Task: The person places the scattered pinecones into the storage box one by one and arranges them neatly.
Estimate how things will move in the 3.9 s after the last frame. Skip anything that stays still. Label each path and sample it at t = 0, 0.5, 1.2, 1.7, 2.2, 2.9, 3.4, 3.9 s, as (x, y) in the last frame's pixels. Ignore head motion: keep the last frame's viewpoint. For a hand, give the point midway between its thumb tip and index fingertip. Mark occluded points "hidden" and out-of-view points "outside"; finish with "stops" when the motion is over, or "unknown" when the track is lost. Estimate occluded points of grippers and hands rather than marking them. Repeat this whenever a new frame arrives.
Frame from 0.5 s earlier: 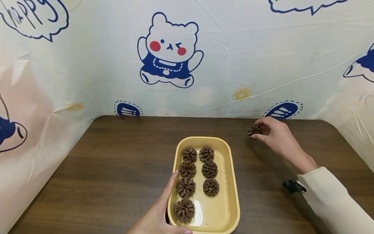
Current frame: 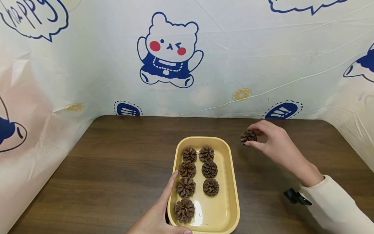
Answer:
brown pinecone: (248, 138) (239, 152) (223, 183) (215, 203) (213, 210) (212, 213) stops
right hand: (242, 138) (232, 152) (213, 184) (206, 205) (205, 211) stops

